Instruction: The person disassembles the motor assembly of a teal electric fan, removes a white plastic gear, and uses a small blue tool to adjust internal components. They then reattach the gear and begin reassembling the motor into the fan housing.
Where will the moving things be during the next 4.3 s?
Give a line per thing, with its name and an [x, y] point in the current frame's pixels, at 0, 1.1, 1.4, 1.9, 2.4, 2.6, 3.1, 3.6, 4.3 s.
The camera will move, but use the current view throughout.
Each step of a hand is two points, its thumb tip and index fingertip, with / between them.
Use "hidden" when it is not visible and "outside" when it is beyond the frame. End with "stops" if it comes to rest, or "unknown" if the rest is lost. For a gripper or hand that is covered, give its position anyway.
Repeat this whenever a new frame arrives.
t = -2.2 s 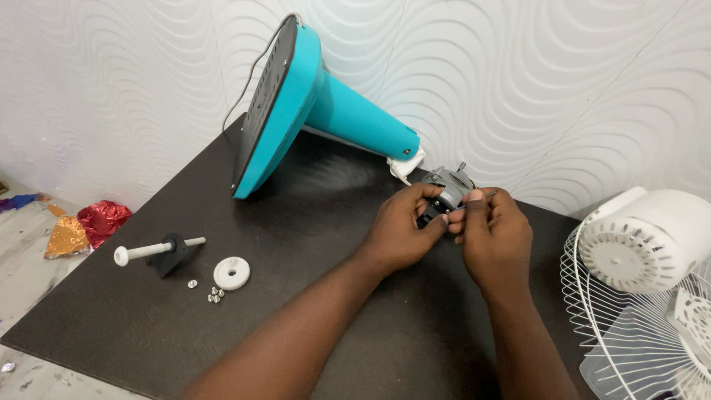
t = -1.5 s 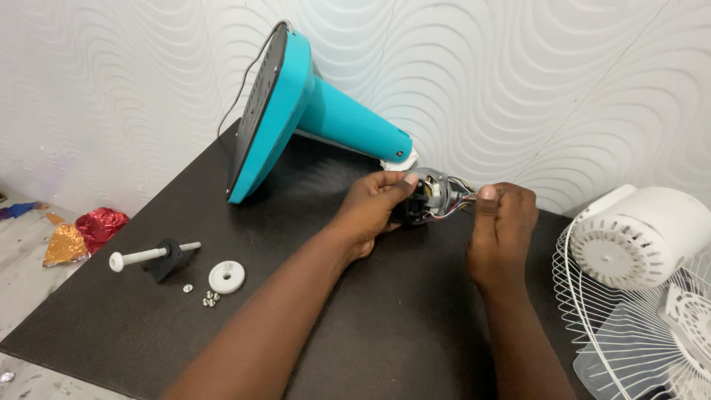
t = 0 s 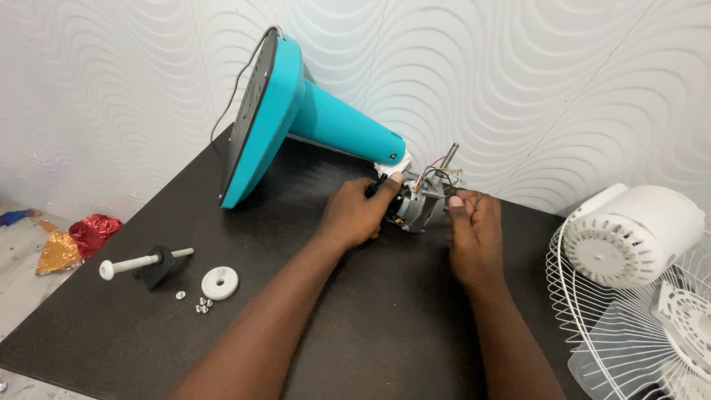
grey metal fan motor: [418, 204] [421, 205] [420, 204] [424, 207] [431, 203] [426, 203] [429, 195] [445, 199] [476, 195]
thin blue tool: hidden hidden hidden hidden [393, 231] [386, 242] [373, 286] stops
left hand: [396, 179]/[383, 209] [404, 190]/[385, 193] [397, 187]/[375, 184] [401, 186]/[391, 186] [397, 190]/[390, 186] [392, 190]/[386, 182] [396, 194]/[390, 182] [406, 208]/[395, 185] [441, 203]/[427, 182]
right hand: [456, 202]/[457, 201] [484, 197]/[477, 206] [504, 197]/[496, 206] [511, 209]/[483, 220] [380, 223]/[389, 238] [376, 239]/[388, 241] [400, 215]/[416, 229] [423, 203]/[460, 201] [462, 196]/[495, 198]

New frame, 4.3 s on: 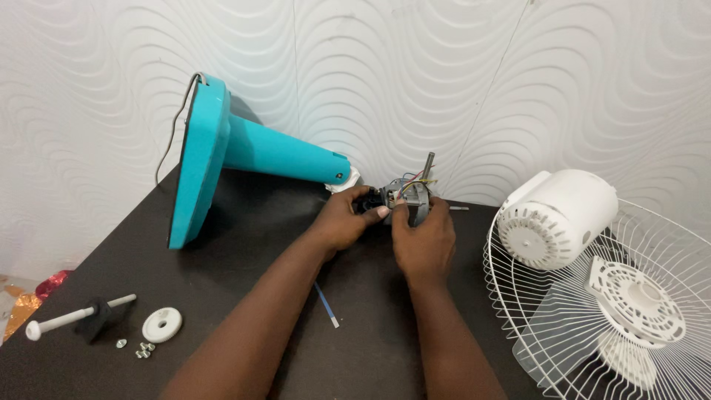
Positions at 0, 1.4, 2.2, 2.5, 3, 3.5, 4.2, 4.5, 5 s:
thin blue tool: [325, 304] hidden [331, 266] [332, 259] [336, 263] [332, 264] [356, 212] [369, 204] [382, 199]
left hand: [386, 211]/[374, 193] [296, 160]/[294, 165] [332, 197]/[314, 213] [335, 238]/[323, 236] [338, 239]/[322, 231] [335, 241]/[321, 239] [267, 133]/[269, 148] [258, 134]/[273, 144] [279, 164]/[281, 156]
right hand: [400, 203]/[434, 199] [304, 290]/[320, 273] [330, 281]/[337, 266] [330, 270]/[340, 264] [336, 258]/[339, 260] [322, 265]/[339, 259] [345, 224]/[350, 225] [359, 214]/[362, 216] [372, 211]/[374, 213]

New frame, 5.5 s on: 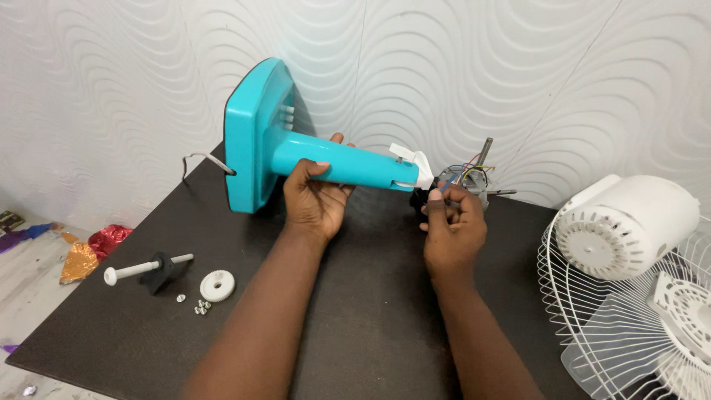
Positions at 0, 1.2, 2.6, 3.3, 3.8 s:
teal fan stand: [293, 149] [287, 165] [292, 167] stops
thin blue tool: [443, 189] [427, 180] [429, 175] [419, 176] [425, 178]
white plastic wing knob: [401, 152] [401, 152] [397, 192] stops
left hand: [322, 166]/[329, 143] [346, 168]/[362, 177] [357, 172]/[368, 178] stops
right hand: [435, 193]/[439, 190] [418, 193]/[424, 180] [391, 199]/[411, 190] [414, 200]/[407, 179] [401, 201]/[404, 184]

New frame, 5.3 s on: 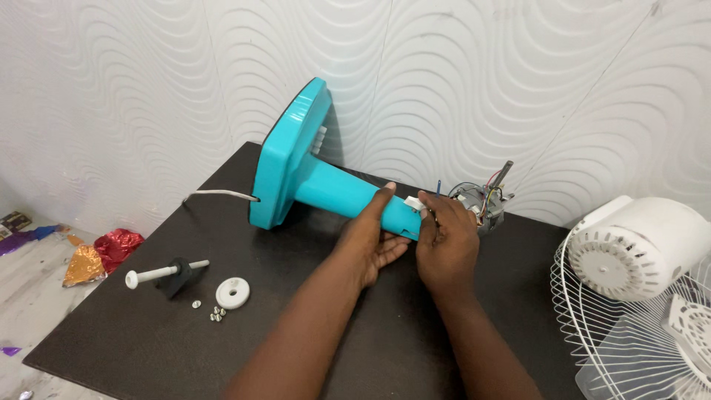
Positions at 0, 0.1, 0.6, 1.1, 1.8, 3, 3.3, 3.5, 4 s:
left hand: [390, 186]/[398, 211] [394, 189]/[404, 213] [402, 196]/[410, 215] stops
right hand: [425, 212]/[421, 195] [424, 211]/[422, 195] [424, 212]/[426, 194] [432, 214]/[423, 194] [406, 211]/[430, 197] [417, 213]/[426, 205] [421, 211]/[425, 199] [425, 210]/[425, 198] [429, 217]/[429, 195]

